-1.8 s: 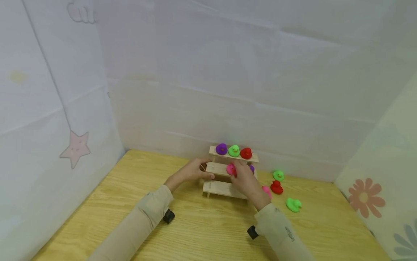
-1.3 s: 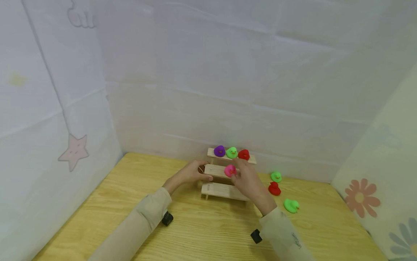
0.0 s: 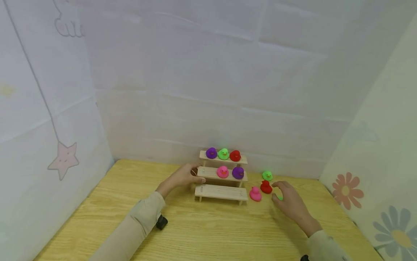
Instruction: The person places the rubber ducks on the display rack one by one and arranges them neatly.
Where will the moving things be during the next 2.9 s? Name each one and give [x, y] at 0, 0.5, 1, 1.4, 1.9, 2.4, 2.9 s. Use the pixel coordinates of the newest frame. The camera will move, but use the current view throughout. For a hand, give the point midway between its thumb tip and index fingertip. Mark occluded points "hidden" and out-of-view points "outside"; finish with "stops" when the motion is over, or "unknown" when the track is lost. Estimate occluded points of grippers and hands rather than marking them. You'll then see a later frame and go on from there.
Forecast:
green rubber duck: [281, 198] [282, 200] [283, 201] [281, 202] [279, 202] [270, 190] [251, 179]
right hand: [267, 191] [273, 198] [275, 202] [274, 204] [273, 204] [262, 193] [246, 183]

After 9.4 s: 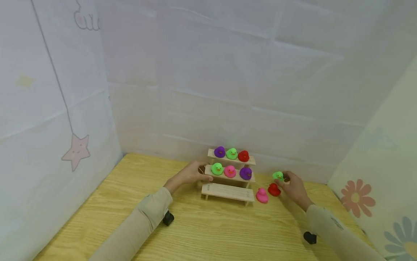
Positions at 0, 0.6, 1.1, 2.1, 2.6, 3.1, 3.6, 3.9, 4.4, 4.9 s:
green rubber duck: [278, 177] [265, 179] [244, 189] [213, 186] stops
right hand: [272, 178] [259, 182] [240, 192] [208, 189] [208, 190] [223, 191] [257, 190] [261, 194] [256, 195] [255, 194]

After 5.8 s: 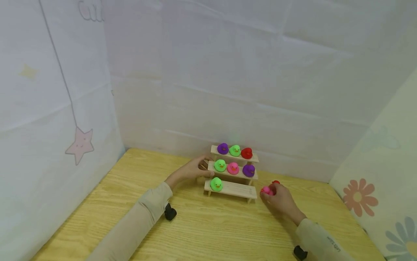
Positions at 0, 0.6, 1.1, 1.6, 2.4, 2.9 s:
pink rubber duck: [267, 191] [266, 191] [266, 189] [253, 189] [235, 187] [232, 187]
right hand: [259, 193] [261, 192] [260, 189] [246, 188] [230, 188] [227, 187]

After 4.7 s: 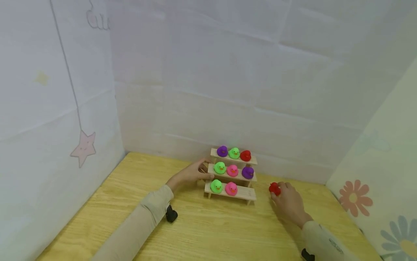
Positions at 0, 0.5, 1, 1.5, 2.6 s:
red rubber duck: [275, 189] [275, 187] [274, 187] [272, 188] [252, 191]
right hand: [270, 191] [269, 191] [268, 187] [266, 189] [247, 192]

